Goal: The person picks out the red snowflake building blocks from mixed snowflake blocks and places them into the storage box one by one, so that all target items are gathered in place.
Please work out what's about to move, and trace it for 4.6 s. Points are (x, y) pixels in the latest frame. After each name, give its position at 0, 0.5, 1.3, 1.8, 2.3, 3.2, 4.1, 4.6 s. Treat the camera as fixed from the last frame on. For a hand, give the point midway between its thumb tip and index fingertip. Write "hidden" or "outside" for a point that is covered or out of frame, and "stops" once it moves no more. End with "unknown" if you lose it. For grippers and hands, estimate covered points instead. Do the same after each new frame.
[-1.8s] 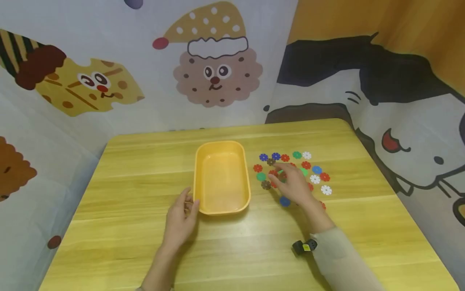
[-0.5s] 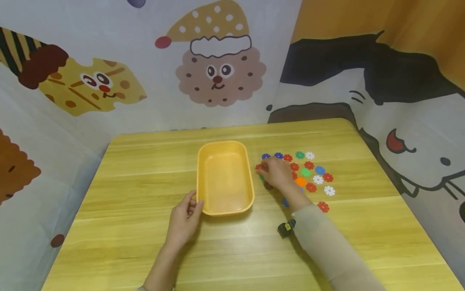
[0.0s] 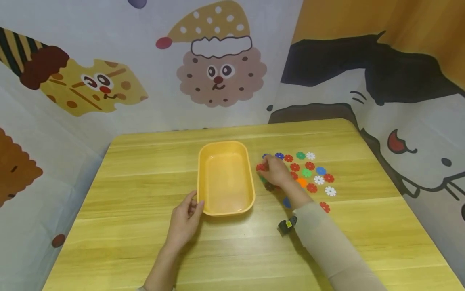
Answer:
red snowflake block: (260, 168) (261, 168) (250, 150) (229, 155) (220, 161) (216, 161) (213, 165) (213, 165)
right hand: (262, 169) (259, 169) (248, 150) (227, 156) (218, 163) (216, 159) (223, 156) (238, 152)

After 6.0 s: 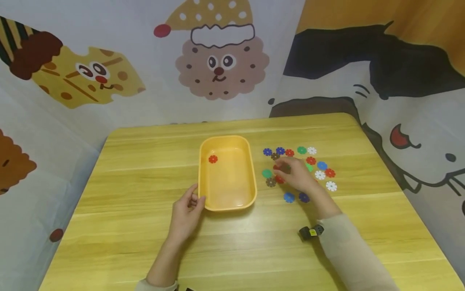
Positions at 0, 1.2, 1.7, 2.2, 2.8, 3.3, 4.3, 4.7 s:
red snowflake block: (280, 179) (280, 176) (280, 177) (279, 170) (251, 159) (233, 159) (217, 162) (216, 166)
right hand: (276, 169) (279, 178) (279, 179) (276, 174) (250, 160) (232, 161) (214, 165) (214, 169)

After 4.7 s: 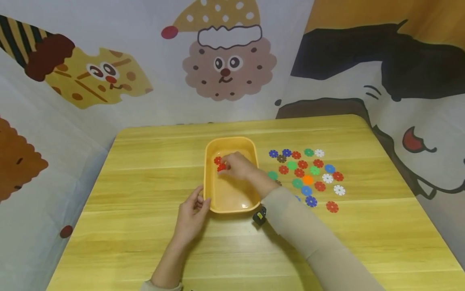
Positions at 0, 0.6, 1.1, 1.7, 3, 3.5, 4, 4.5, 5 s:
red snowflake block: (283, 170) (283, 170) (283, 170) hidden (283, 170) (284, 170) (279, 166) (266, 160) (254, 159)
right hand: (220, 170) (222, 163) (235, 158) (266, 156) (284, 170) (282, 172) (278, 166) (264, 161) (253, 160)

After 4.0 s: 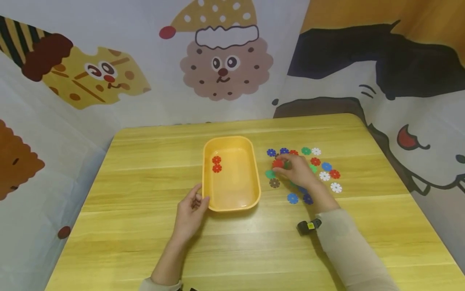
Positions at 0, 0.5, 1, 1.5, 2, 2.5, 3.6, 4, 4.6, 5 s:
red snowflake block: (277, 164) (264, 159) (251, 158) (234, 163) (220, 165) (221, 175) (218, 177) stops
right hand: (276, 165) (262, 160) (251, 159) (232, 165) (218, 166) (219, 180) (218, 169) (232, 157) (259, 157) (277, 158)

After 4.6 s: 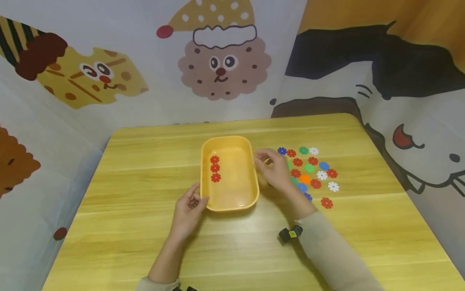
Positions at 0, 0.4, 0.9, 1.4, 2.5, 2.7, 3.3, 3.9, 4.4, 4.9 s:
right hand: (257, 157) (275, 158) (293, 165) (295, 173) (297, 171) (297, 171) (296, 172) (298, 172) (296, 173) (295, 175)

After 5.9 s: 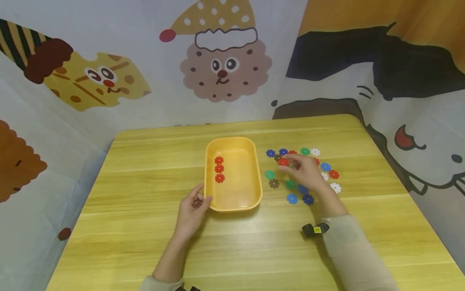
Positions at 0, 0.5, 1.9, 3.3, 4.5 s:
red snowflake block: (283, 162) (256, 166) (223, 184) (220, 187) (220, 187)
right hand: (281, 164) (255, 167) (220, 190) (238, 170) (296, 177)

